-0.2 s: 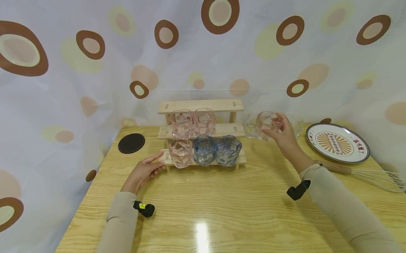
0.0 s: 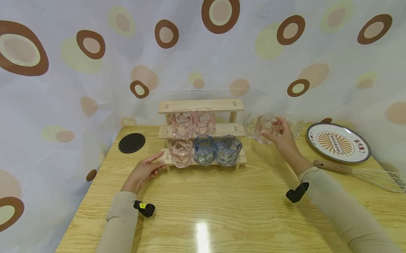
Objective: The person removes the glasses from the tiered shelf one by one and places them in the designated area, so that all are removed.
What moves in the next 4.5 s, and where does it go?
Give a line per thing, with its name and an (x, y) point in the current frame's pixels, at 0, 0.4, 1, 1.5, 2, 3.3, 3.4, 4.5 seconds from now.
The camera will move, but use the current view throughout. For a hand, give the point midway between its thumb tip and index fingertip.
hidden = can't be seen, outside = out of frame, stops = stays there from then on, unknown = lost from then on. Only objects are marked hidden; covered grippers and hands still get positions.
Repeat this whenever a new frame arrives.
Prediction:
pink faceted glass: (268, 128) (260, 135) (255, 138) stops
right hand: (270, 123) (264, 129) (259, 134) (257, 134) (257, 133) (265, 129) (266, 127) (234, 116)

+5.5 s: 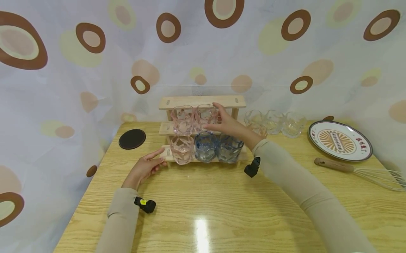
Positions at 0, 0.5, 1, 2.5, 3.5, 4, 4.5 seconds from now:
pink faceted glass: (206, 118) (206, 118) (207, 118) (242, 114) (286, 125) (280, 132) (277, 135)
right hand: (212, 114) (210, 112) (211, 113) (247, 107) (288, 119) (284, 127) (281, 130)

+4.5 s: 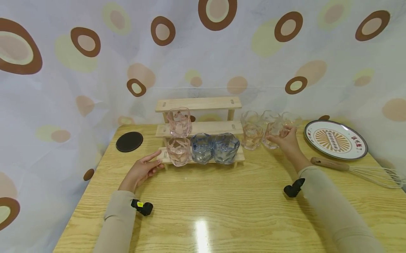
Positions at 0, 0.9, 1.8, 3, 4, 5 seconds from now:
right hand: (277, 130) (276, 131) (279, 130) (274, 117) (206, 116) (186, 115)

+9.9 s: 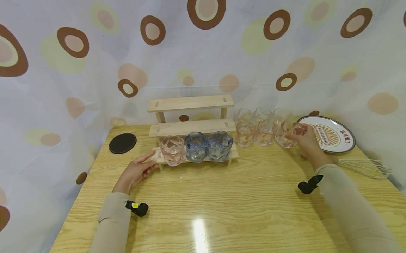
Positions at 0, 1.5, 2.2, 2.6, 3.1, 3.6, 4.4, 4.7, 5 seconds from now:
dark blue faceted glass: (219, 146) (219, 146) (219, 146) (219, 146) (220, 146) (220, 146) (232, 147) (246, 147) (253, 147)
right hand: (292, 128) (300, 122) (266, 129) (238, 137) (225, 139) (223, 138) (235, 140) (248, 140) (256, 139)

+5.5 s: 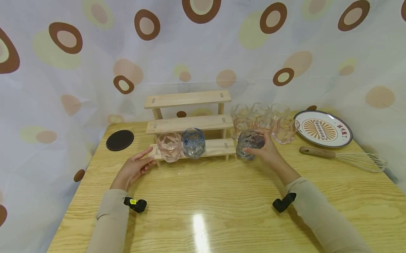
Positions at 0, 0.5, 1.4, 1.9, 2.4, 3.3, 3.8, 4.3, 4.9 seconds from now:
blue faceted glass: (193, 143) (193, 143) (193, 143) (193, 143) (193, 143) (193, 142) (193, 143) (194, 143) (202, 140)
right hand: (252, 138) (252, 139) (254, 139) (253, 130) (230, 134) (201, 137) (198, 137) (198, 138) (206, 135)

